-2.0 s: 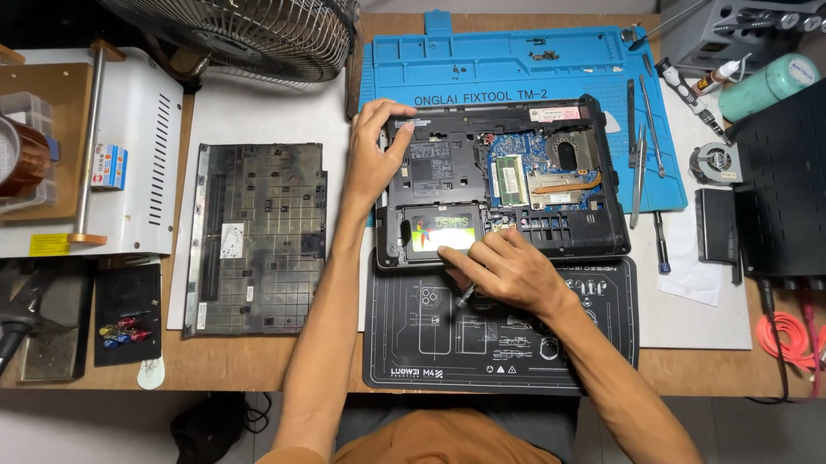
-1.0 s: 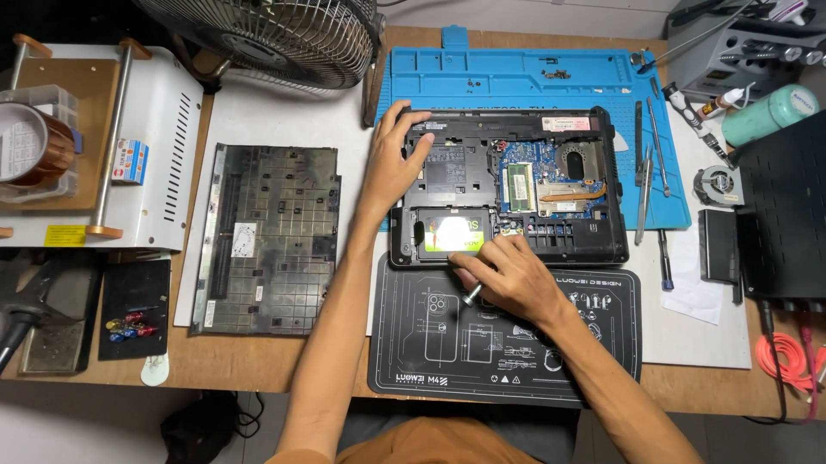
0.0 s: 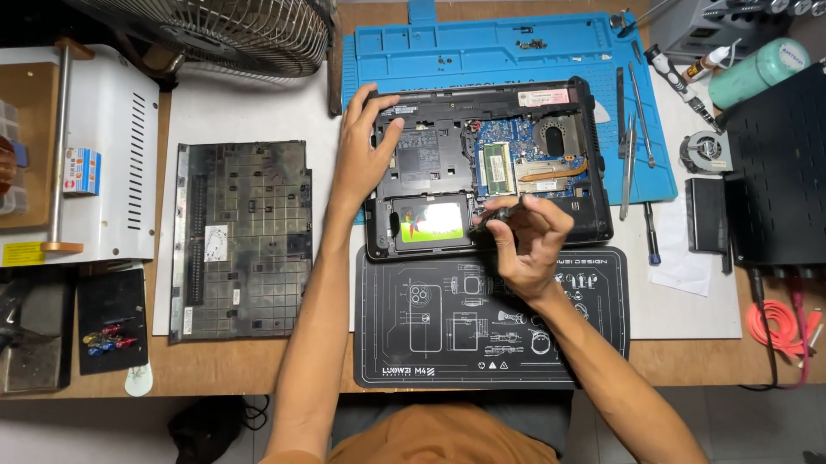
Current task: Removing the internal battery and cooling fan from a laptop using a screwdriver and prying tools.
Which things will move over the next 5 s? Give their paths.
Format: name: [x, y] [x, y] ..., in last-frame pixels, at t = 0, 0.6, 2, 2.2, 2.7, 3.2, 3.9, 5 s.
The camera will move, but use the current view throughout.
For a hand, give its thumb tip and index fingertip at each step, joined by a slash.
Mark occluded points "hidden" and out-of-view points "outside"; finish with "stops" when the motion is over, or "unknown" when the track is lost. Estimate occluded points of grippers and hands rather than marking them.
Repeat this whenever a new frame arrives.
black precision screwdriver with silver cap: [501, 214] [502, 228] [485, 233] [488, 238] [485, 234] [490, 229] [485, 239] [489, 229]
right hand: [492, 220]/[529, 199] [492, 237]/[525, 225] [479, 236]/[497, 225] [474, 243]/[495, 237] [470, 244]/[493, 231] [483, 238]/[498, 225] [476, 244]/[489, 239] [479, 240]/[492, 227]

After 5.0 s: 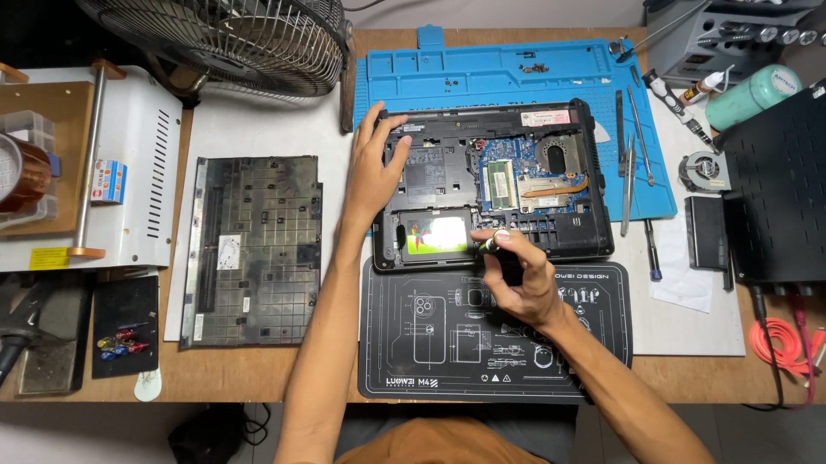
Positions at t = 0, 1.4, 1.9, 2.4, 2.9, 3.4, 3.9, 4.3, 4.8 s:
black precision screwdriver with silver cap: [492, 242] [490, 247] [491, 246] [493, 247] [504, 260] [504, 258] [507, 258] [522, 246] [501, 239]
left hand: [408, 138]/[408, 118] [405, 141]/[405, 118] [406, 143]/[406, 120] [410, 143]/[417, 122] [474, 201]/[484, 193] [479, 234]/[488, 225] [473, 219]/[475, 217] stops
right hand: [482, 254]/[495, 240] [482, 256]/[493, 245] [480, 256]/[497, 242] [483, 255]/[500, 240] [486, 256]/[498, 251] [487, 255]/[501, 252] [488, 255]/[503, 253] [509, 250]/[514, 236] [491, 246]/[489, 228]

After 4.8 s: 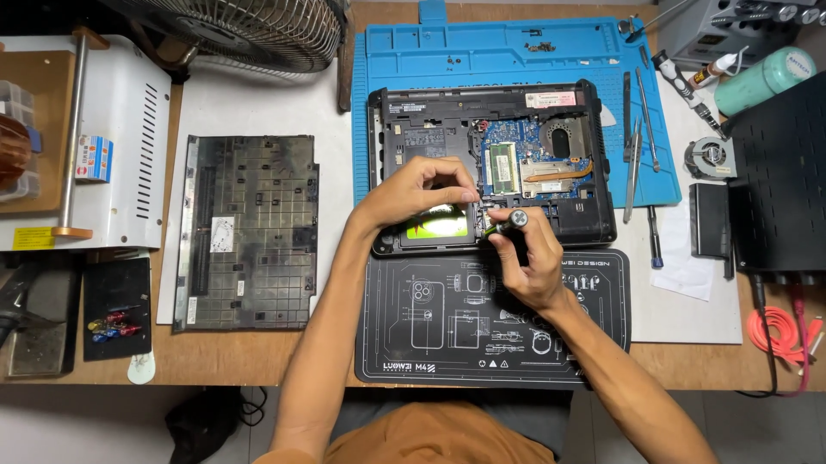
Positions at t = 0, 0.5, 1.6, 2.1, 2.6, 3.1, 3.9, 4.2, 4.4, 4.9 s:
black precision screwdriver with silver cap: [505, 224] [500, 235] [499, 230] [494, 229] [513, 243] [516, 241] [531, 236] [527, 231] [520, 230] [503, 230]
right hand: [494, 231]/[492, 212] [483, 240]/[492, 227] [488, 240]/[510, 227] [486, 241]/[505, 224] [494, 238]/[509, 234] [496, 236]/[513, 234] [514, 236]/[524, 227] [513, 232]/[524, 212] [509, 236]/[545, 208] [491, 241]/[517, 228]

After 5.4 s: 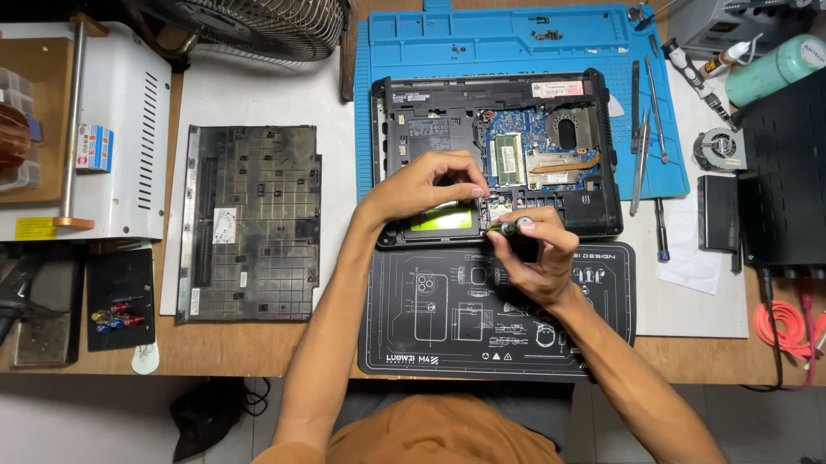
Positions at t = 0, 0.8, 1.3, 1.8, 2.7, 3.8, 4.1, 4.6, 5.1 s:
black precision screwdriver with silver cap: [510, 228] [506, 218] [518, 217] [543, 213] [527, 217] [512, 220] [519, 221] [532, 220] [528, 220]
left hand: [486, 194]/[486, 196] [485, 196]/[485, 198] [485, 201]/[486, 201] [488, 228]/[484, 225] [486, 246]/[480, 233] [484, 246]/[479, 222] [486, 245]/[485, 224] [486, 231]/[484, 229] [455, 79]/[449, 83]
right hand: [497, 234]/[529, 225] [498, 231]/[521, 214] [504, 231]/[543, 213] [526, 223]/[572, 212] [512, 226]/[554, 215] [499, 231]/[533, 218] [505, 231]/[544, 218] [514, 231]/[559, 222] [510, 232]/[552, 222]

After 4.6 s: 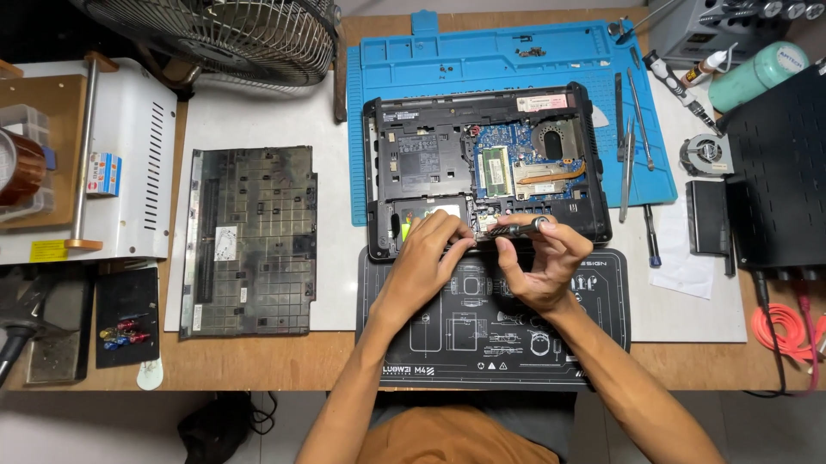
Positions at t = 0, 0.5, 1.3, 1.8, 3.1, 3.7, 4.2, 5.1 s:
left hand: [474, 241]/[472, 240] [439, 98]/[434, 102] [444, 87]/[439, 80] [451, 81]/[445, 71] [437, 69]/[424, 78] [411, 78]/[405, 68] [444, 84]/[448, 69] [439, 87]/[437, 71]
right hand: [500, 241]/[542, 231] [497, 242]/[534, 231] [493, 243]/[530, 228] [492, 243]/[527, 231] [499, 240]/[534, 226] [497, 241]/[529, 225] [492, 243]/[523, 227] [491, 244]/[522, 228]

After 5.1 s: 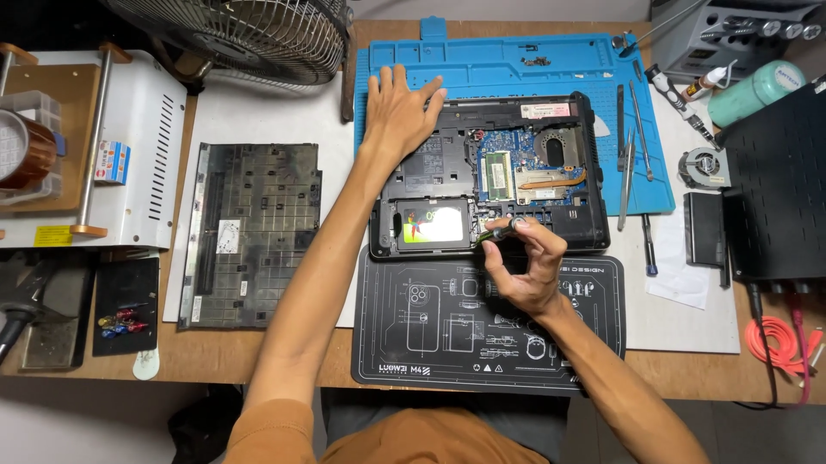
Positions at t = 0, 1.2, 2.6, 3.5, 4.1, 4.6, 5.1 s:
black precision screwdriver with silver cap: [499, 232] [497, 233] [501, 231] [495, 226] [408, 209] [432, 212] [400, 232]
left hand: [441, 92]/[440, 76] [421, 81]/[426, 77] [417, 80]/[409, 81] [404, 118]/[405, 99] stops
right hand: [486, 247]/[518, 232] [486, 247]/[515, 231] [488, 245]/[520, 229] [485, 238]/[515, 223] [403, 227]/[419, 207] [428, 226]/[450, 202] [400, 248]/[410, 229]

